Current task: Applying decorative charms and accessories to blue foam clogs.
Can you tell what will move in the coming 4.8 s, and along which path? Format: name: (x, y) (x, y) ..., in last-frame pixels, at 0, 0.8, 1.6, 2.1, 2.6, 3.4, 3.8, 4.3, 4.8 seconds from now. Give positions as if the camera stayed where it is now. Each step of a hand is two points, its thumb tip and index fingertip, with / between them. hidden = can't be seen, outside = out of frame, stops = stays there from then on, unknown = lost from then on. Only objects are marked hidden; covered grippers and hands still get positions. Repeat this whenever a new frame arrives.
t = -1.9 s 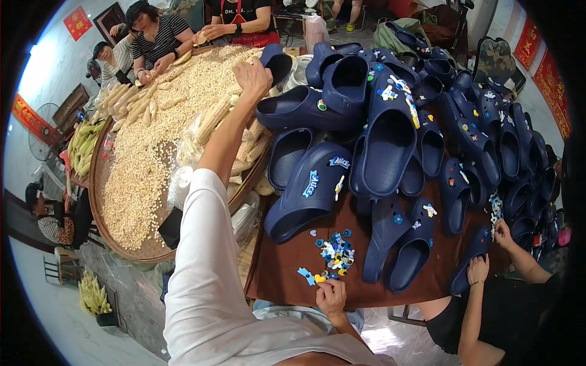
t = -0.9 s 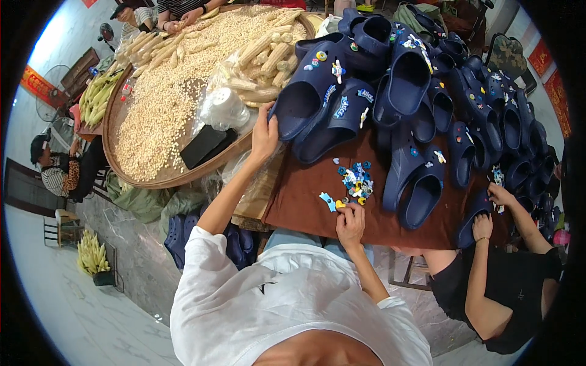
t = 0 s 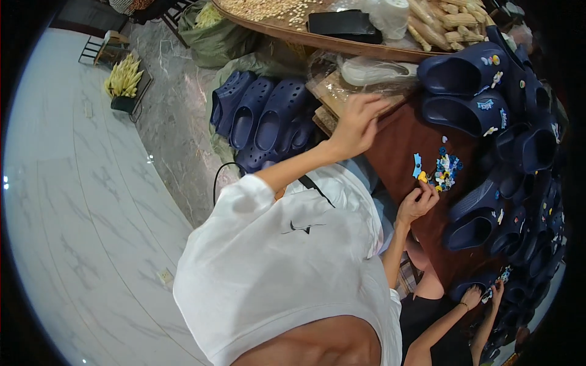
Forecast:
navy foam clog: (278, 114) (272, 109) (388, 163) (390, 163) (396, 161) (385, 164) (387, 164) (388, 163) (392, 162)
blue Alice banner charm: (417, 166) (417, 166) (426, 172) (430, 159) (425, 153) (411, 175) (410, 154) (412, 159) (415, 145)
left hand: (372, 120)/(386, 103) (262, 99)/(262, 107) (365, 159)/(365, 164) (382, 159)/(389, 158) (407, 150)/(417, 151) (392, 151)/(402, 152) (395, 152)/(405, 153) (395, 152)/(403, 153) (391, 156)/(400, 155)
right hand: (422, 188)/(422, 182) (420, 196)/(423, 189) (421, 177)/(428, 176) (430, 169)/(435, 166) (426, 165)/(428, 163) (407, 182)/(419, 164) (421, 172)/(427, 164) (422, 185)/(430, 179) (424, 182)/(431, 176)

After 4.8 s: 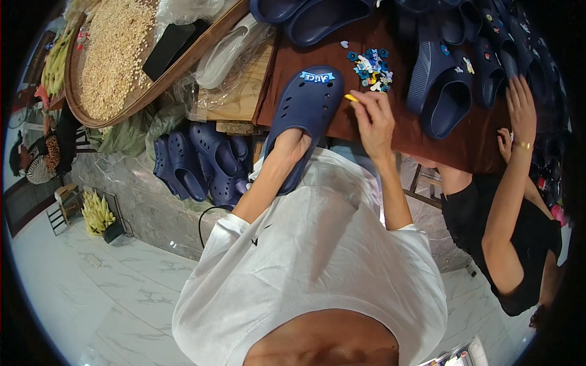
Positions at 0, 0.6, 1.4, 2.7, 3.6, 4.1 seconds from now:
navy foam clog: (302, 119) (303, 117) (290, 127) (299, 121) stops
blue Alice banner charm: (317, 78) (327, 83) (323, 97) (315, 82) stops
yellow heart charm: (352, 98) (333, 103) (328, 116) (340, 96) (352, 79) (352, 79)
left hand: (304, 108)/(313, 99) (307, 110)/(315, 101) (298, 120)/(307, 111) (303, 117)/(309, 108) (295, 118)/(301, 109) (298, 118)/(302, 109)
right hand: (354, 104)/(355, 93) (336, 110)/(339, 98) (327, 119)/(333, 115) (339, 97)/(342, 96) (366, 80)/(368, 78) (330, 114)/(333, 105)

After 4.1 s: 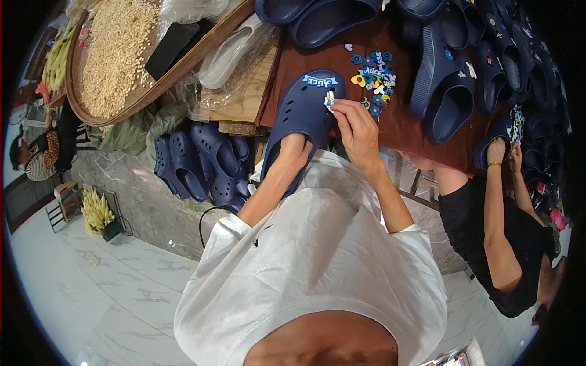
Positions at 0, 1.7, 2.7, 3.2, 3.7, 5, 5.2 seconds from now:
navy foam clog: (301, 123) (302, 122) (294, 125) (293, 126) (292, 125) (292, 121) (289, 126)
blue Alice banner charm: (320, 81) (320, 85) (323, 94) (328, 99) hidden (353, 128) (352, 128)
white rabbit charm: (330, 101) (328, 106) (327, 116) (328, 123) (339, 130) (339, 140) (334, 144)
small pink and green flower charm: hidden hidden hidden hidden (335, 95) (338, 108) (332, 112)
left hand: (301, 120)/(305, 111) (303, 141)/(305, 138) (289, 126)/(296, 117) (292, 132)/(295, 120) (307, 130)/(310, 118) (309, 133)/(315, 117) (302, 138)/(308, 122)
right hand: (334, 117)/(336, 108) (368, 94)/(368, 84) (373, 86)/(371, 80) (367, 92)/(366, 82) (339, 102)/(337, 88) (336, 112)/(336, 87) (329, 118)/(331, 91)

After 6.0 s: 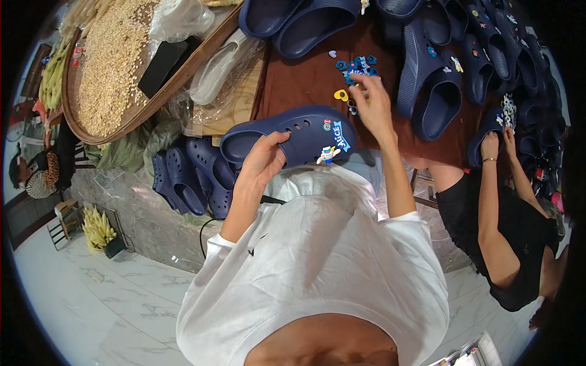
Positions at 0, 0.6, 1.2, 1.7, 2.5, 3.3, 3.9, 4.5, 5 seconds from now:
blue Alice banner charm: (340, 135) (344, 141) (345, 148) (345, 138) (345, 122) (318, 100) (302, 91) stops
white rabbit charm: (328, 155) (331, 158) (332, 160) (332, 161) (335, 142) (318, 121) (311, 111) stops
small pink and green flower charm: (327, 124) (333, 129) hidden hidden (330, 111) (300, 98) (284, 96) stops
blue Alice banner charm: (355, 73) (349, 78) (308, 128) (305, 129) (304, 113) (276, 114) (269, 120) stops
small lavender heart charm: hidden hidden hidden hidden hidden hidden hidden (354, 111) (308, 134)
left hand: (285, 134)/(296, 127) (291, 132)/(300, 127) (290, 122)/(301, 124) (309, 131)/(306, 124) (295, 112)/(303, 111) (289, 135)/(289, 128) (285, 129)/(289, 121) (290, 131)/(292, 122) (301, 140)/(299, 127)
right hand: (352, 89)/(352, 79) (356, 81)/(359, 77) (321, 123)/(320, 119) (318, 129)/(319, 124) (351, 111)/(349, 106) (315, 132)/(320, 123) (350, 121)/(358, 110) (358, 114)/(362, 111) (312, 137)/(310, 138)

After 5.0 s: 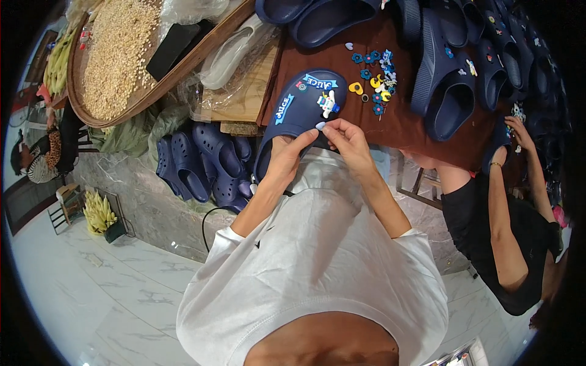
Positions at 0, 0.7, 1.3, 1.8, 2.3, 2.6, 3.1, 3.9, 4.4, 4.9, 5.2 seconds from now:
navy foam clog: (299, 119) (299, 122) (299, 120) (315, 109) (384, 65) (383, 68) (439, 2) outside outside (431, 5) (431, 5)
navy foam clog: (216, 151) (216, 151) (216, 151) (216, 151) (216, 151) (216, 151) (216, 151) (216, 151) (215, 148) (208, 158) (186, 163)
blue Alice banner charm: (320, 82) (321, 84) (324, 85) (326, 70) (388, 13) (370, 4) outside hidden hidden hidden hidden
white rabbit charm: (327, 103) (328, 107) (329, 108) (330, 93) (401, 31) (388, 18) outside hidden hidden hidden hidden
small pink and green flower charm: (301, 86) (303, 87) (305, 87) (307, 73) (367, 17) (354, 13) hidden hidden hidden hidden hidden
blue Alice banner charm: (283, 109) (283, 109) (285, 107) (286, 95) (352, 39) (346, 38) hidden hidden hidden hidden hidden
small lavender heart charm: (320, 125) (319, 129) (320, 126) (319, 115) (402, 55) (394, 42) outside hidden hidden hidden hidden
left hand: (313, 130)/(311, 118) (321, 130)/(311, 120) (320, 126)/(314, 127) (320, 118)/(314, 106) (376, 105)/(371, 74) (311, 117)/(314, 102) (304, 129)/(306, 116) (231, 138)/(234, 132) (212, 145)/(221, 144) (193, 161)/(196, 163) (171, 179)/(173, 175)
right hand: (324, 128)/(321, 129) (323, 133)/(322, 138) (325, 137)/(324, 137) (318, 151)/(326, 131) (353, 115)/(368, 94) (378, 110)/(388, 88) (440, 30)/(450, 28) outside outside (437, 36)/(442, 28) (381, 104)/(386, 87)

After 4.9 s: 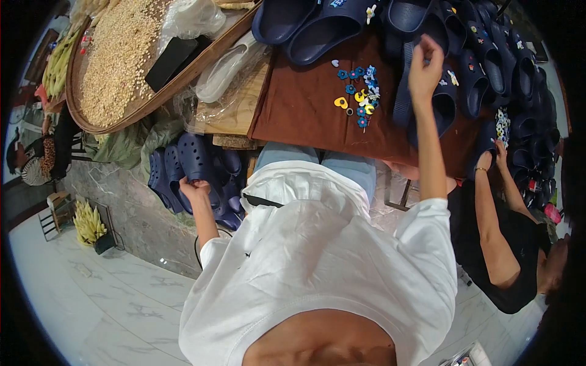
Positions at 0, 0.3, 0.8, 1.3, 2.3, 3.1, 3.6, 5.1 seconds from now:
navy foam clog: (199, 172) (178, 175) (280, 136) (300, 130) (299, 128) (303, 130) (303, 130) (302, 136)
white rabbit charm: hidden hidden hidden hidden hidden hidden (364, 92) (330, 121)
left hand: (184, 174)/(188, 176) (163, 190)/(165, 187) (246, 141)/(256, 139) (282, 138)/(288, 133) (288, 124)/(296, 114) (296, 123)/(304, 115) (294, 122)/(304, 114) (300, 138)/(309, 131)
right hand: (417, 47)/(422, 39) (365, 116)/(369, 100) (353, 120)/(370, 101) (344, 107)/(345, 95) (350, 113)/(353, 108) (360, 108)/(364, 95) (367, 97)/(369, 94) (335, 125)/(337, 125)

